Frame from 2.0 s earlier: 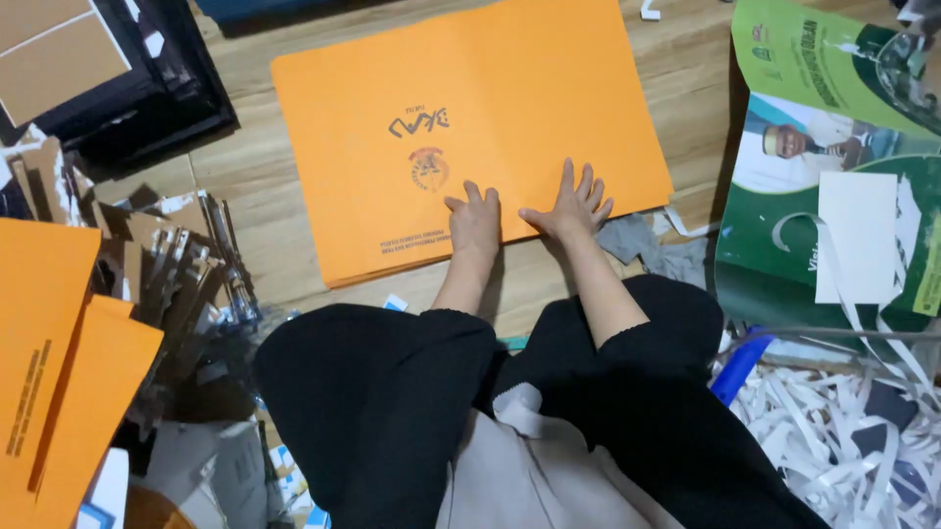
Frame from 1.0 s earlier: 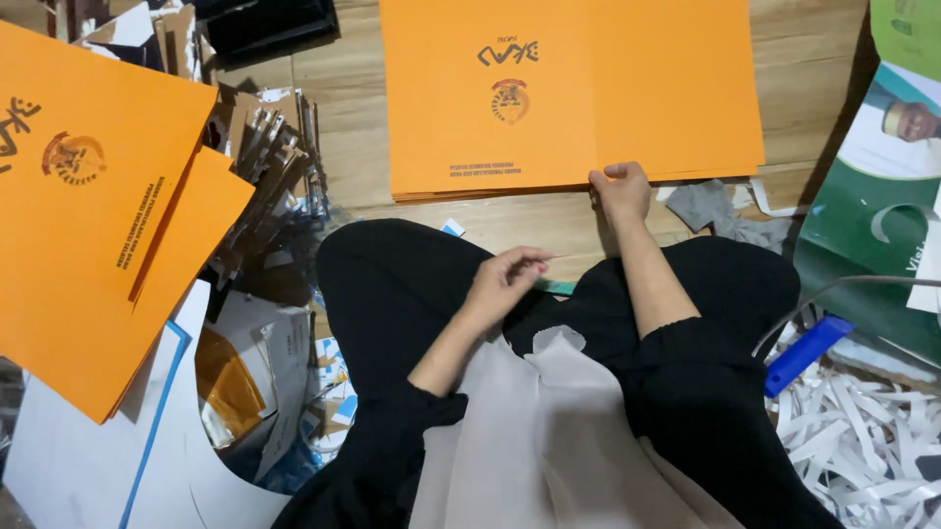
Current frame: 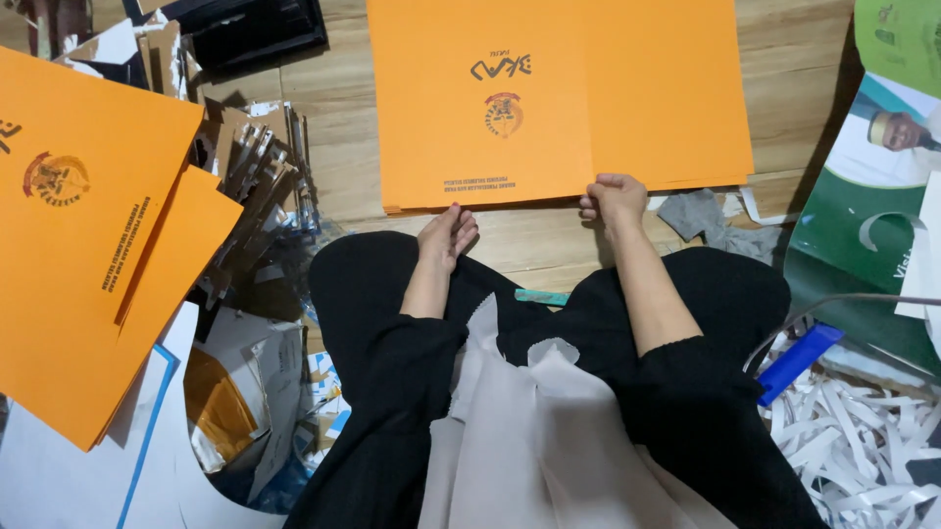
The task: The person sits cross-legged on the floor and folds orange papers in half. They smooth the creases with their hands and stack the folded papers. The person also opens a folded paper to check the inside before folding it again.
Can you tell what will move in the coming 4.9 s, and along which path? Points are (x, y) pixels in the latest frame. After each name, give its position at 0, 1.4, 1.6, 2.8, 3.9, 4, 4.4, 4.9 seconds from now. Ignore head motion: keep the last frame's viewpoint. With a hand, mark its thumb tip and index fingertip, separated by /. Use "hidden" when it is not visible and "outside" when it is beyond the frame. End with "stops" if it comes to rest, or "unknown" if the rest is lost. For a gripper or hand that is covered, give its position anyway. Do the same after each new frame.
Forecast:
folded orange paper with printed logo: (501, 91) (531, 99) (531, 97) (509, 119) (537, 100) stops
left hand: (456, 205)/(459, 210) (495, 226)/(488, 227) (490, 224)/(483, 223) (383, 178)/(390, 185) (422, 199)/(420, 193) (428, 199)/(418, 184) stops
right hand: (590, 191)/(598, 181) (619, 181)/(626, 190) (613, 190)/(621, 189) (605, 193)/(611, 194) (654, 177)/(666, 160) (654, 176)/(671, 157) (653, 177)/(664, 159) (655, 180)/(664, 162)

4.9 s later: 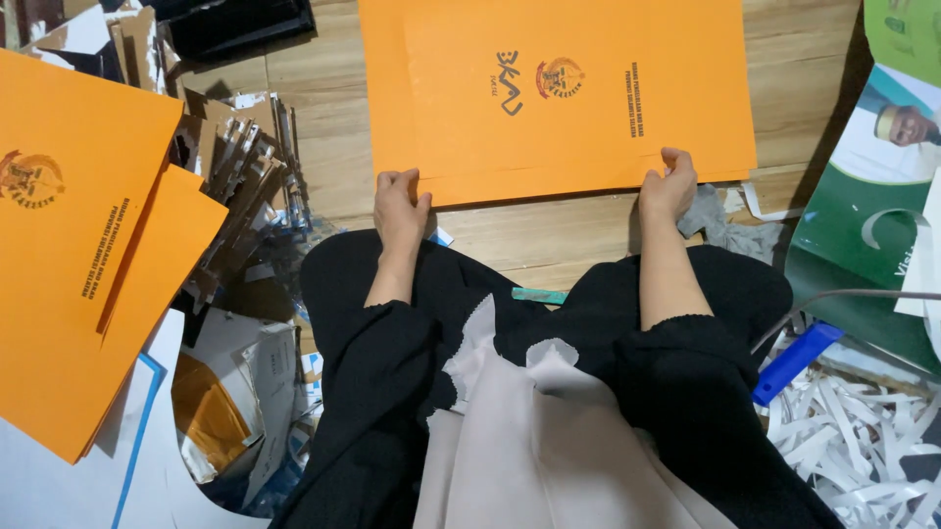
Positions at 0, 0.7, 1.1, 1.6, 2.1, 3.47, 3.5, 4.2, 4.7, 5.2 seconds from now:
left hand: (428, 196)/(414, 175) (426, 195)/(419, 174) (436, 192)/(419, 176) (428, 171)/(425, 182) (436, 178)/(448, 158) (475, 127)/(500, 86) (474, 128)/(500, 85) (494, 111)/(494, 78) (508, 50)/(512, 3) (506, 47)/(478, 1)
right hand: (657, 174)/(667, 156) (654, 174)/(663, 156) (653, 171)/(661, 158) (639, 171)/(657, 162) (636, 171)/(657, 158) (510, 96)/(527, 48) (507, 93)/(522, 45) (503, 49)/(512, 1) (515, 43)/(519, 0) (512, 43)/outside

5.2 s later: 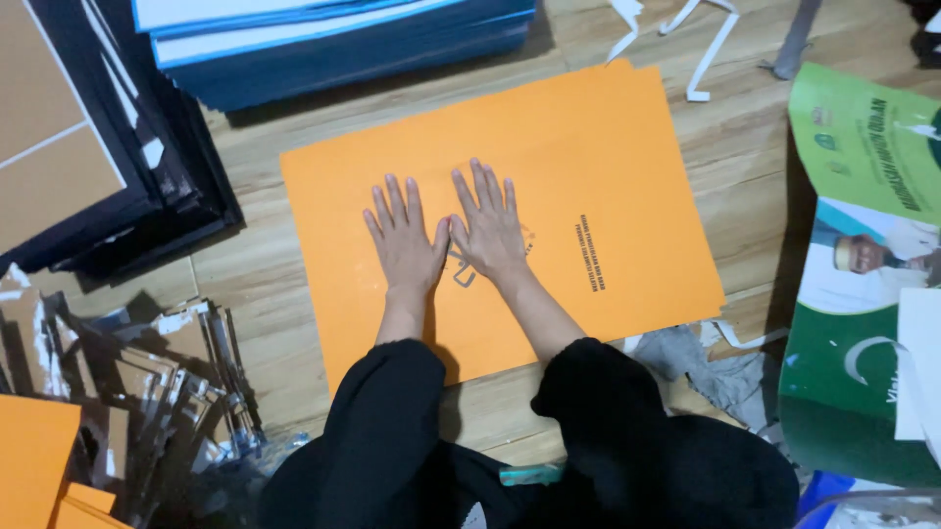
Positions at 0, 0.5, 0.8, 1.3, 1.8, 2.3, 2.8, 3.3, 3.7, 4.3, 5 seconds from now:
left hand: (447, 221)/(411, 182) (411, 396)/(402, 389) (452, 411)/(436, 433) (477, 474)/(438, 454) (492, 466)/(463, 444) (476, 453)/(484, 459) (483, 453)/(482, 448) (515, 449)/(510, 426) (524, 477)/(515, 451) (529, 492)/(511, 462) (532, 438)/(531, 433)
right hand: (453, 217)/(455, 172) (462, 419)/(456, 382) (492, 449)/(487, 430) (502, 482)/(511, 460) (519, 446)/(526, 432) (528, 457)/(517, 451) (507, 441)/(511, 433) (522, 444)/(525, 438) (511, 448)/(518, 439) (511, 446)/(511, 434) (551, 445)/(551, 428)

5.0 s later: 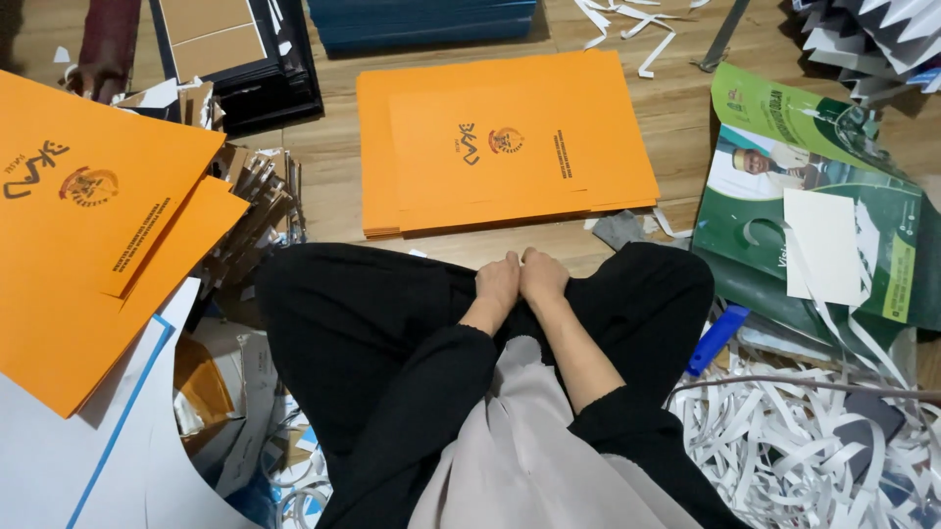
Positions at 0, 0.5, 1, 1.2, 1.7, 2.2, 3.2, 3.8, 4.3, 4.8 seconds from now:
left hand: (510, 272)/(510, 271) (512, 308)/(505, 307) (522, 305)/(523, 301) (523, 297)/(523, 293) (527, 301)/(522, 297) (513, 316)/(508, 307) (395, 215)/(396, 206) stops
right hand: (523, 270)/(525, 265) (515, 256)/(516, 254) (502, 272)/(504, 267) (489, 275)/(493, 268) (482, 277)/(488, 276) (477, 275)/(483, 276) (611, 194)/(604, 187) (599, 192)/(591, 189) stops

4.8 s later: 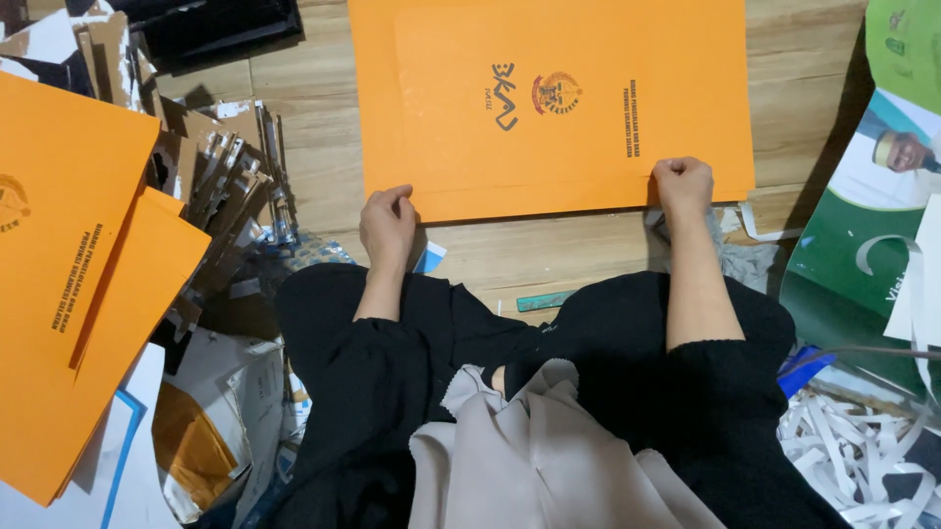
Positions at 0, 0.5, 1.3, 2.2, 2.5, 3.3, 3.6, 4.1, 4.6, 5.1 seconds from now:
folded orange paper with printed logo: (529, 103) (530, 104) (530, 103) (538, 123) (534, 133) (528, 161) (534, 160) (527, 151) (537, 118) (516, 106)
left hand: (402, 200)/(408, 191) (404, 202)/(409, 192) (409, 203)/(409, 190) (409, 211)/(403, 191) (406, 212)/(392, 194) (407, 209)/(398, 207) (412, 212)/(407, 210) (410, 211)/(403, 206) (389, 113)/(387, 108) outside
right hand: (667, 168)/(663, 172) (663, 171)/(660, 168) (648, 168)/(661, 175) (644, 195)/(652, 187) (640, 210)/(645, 202) (654, 223)/(659, 216) (655, 218)/(659, 214) (654, 201)/(658, 207) (603, 247)/(609, 251) (597, 172)/(616, 131)

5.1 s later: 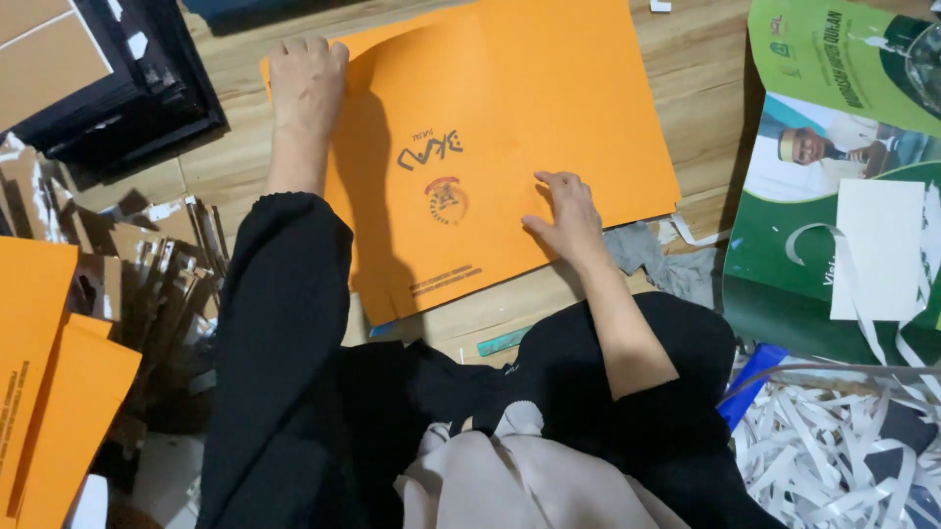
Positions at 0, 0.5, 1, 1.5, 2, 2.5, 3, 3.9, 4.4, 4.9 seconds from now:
folded orange paper with printed logo: (437, 170) (426, 140) (425, 149) stops
left hand: (318, 70)/(331, 63) (322, 47)/(327, 37) (322, 75)/(328, 49) (347, 54)/(339, 50) (437, 171)/(414, 134) (459, 191)/(440, 156) (474, 195)/(468, 159) (472, 264)/(462, 218) (473, 262)/(462, 217) (465, 263)/(452, 209)
right hand: (526, 218)/(536, 177) (495, 222)/(492, 173) (485, 227)/(475, 182) (484, 228)/(474, 180) (484, 228)/(474, 189) (483, 229)/(473, 187) (482, 228)/(476, 189) (485, 268)/(473, 189) stops

